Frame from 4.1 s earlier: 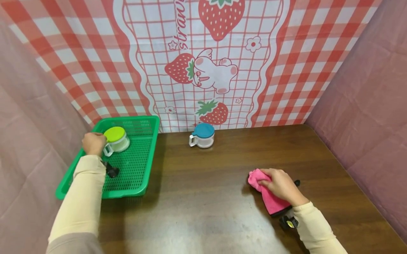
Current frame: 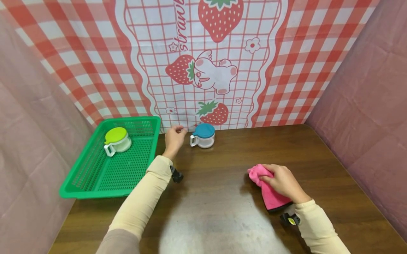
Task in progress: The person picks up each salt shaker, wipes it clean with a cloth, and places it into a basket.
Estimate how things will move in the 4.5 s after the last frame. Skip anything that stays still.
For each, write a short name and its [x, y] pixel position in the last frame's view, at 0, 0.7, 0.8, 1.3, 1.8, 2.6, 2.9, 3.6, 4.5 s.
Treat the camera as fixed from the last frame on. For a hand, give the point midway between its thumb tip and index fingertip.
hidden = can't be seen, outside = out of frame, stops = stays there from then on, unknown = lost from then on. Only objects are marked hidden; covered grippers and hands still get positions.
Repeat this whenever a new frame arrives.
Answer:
blue-lidded salt shaker: [204, 136] [204, 136] [204, 136] [205, 135] [205, 135] [204, 135] [205, 136] [208, 138] [218, 151]
left hand: [189, 128] [195, 133] [196, 134] [198, 134] [199, 135] [199, 135] [200, 136] [202, 138] [211, 149]

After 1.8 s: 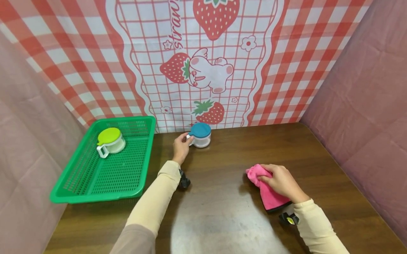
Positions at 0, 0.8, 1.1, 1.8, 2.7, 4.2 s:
blue-lidded salt shaker: [201, 135] [200, 135] [201, 135] [204, 138] [215, 151] [216, 161]
left hand: [195, 134] [195, 135] [196, 136] [199, 138] [207, 149] [209, 162]

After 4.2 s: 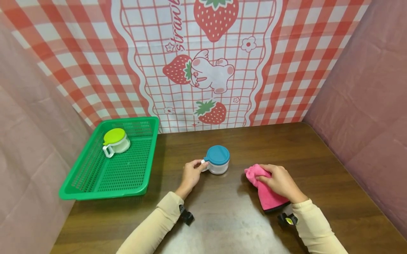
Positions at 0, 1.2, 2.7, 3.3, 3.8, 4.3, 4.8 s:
pink cloth with black trim: [265, 190] [258, 185] [232, 190] stops
left hand: [211, 161] [215, 166] [217, 169] stops
right hand: [260, 171] [256, 167] [232, 174] [230, 177] [233, 173] [232, 172] [231, 176]

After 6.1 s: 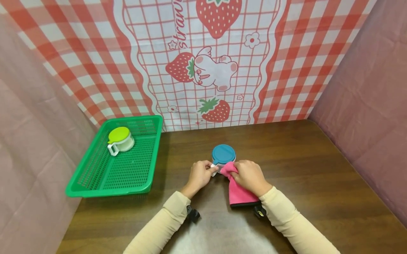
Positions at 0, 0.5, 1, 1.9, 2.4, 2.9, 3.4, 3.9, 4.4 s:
blue-lidded salt shaker: [224, 157] [224, 157] [223, 157] [222, 156] [222, 157] [222, 160] [223, 167] stops
pink cloth with black trim: [238, 188] [236, 189] [237, 190] [235, 188] [237, 186] [242, 183] [248, 180] [250, 186] [244, 190]
right hand: [237, 172] [235, 174] [236, 174] [236, 172] [237, 166] [242, 166] [245, 163] [247, 169] [244, 173]

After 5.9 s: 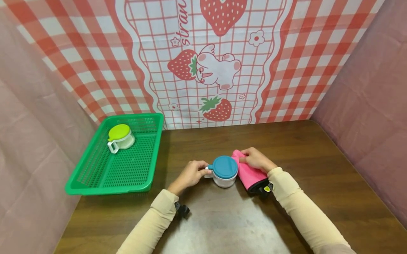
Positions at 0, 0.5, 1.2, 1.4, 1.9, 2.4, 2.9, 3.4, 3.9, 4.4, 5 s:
pink cloth with black trim: [249, 174] [258, 178] [253, 183] [252, 181] [252, 176] [248, 169] [240, 163] [240, 162] [250, 168] [257, 180] [253, 176]
right hand: [240, 158] [250, 161] [245, 167] [245, 166] [245, 163] [240, 159] [227, 155] [226, 153] [238, 158] [247, 169] [244, 164]

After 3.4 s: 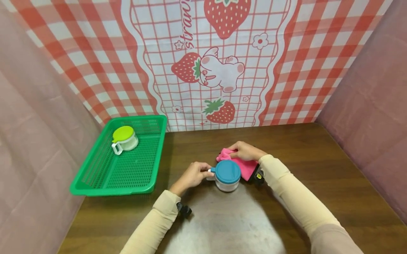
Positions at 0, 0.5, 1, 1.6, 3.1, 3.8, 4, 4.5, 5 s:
pink cloth with black trim: [244, 165] [253, 171] [260, 183] [256, 179] [250, 169] [235, 160] [234, 161] [237, 162] [250, 169]
right hand: [229, 155] [241, 160] [250, 171] [247, 166] [237, 159] [219, 157] [219, 162] [228, 163] [241, 164]

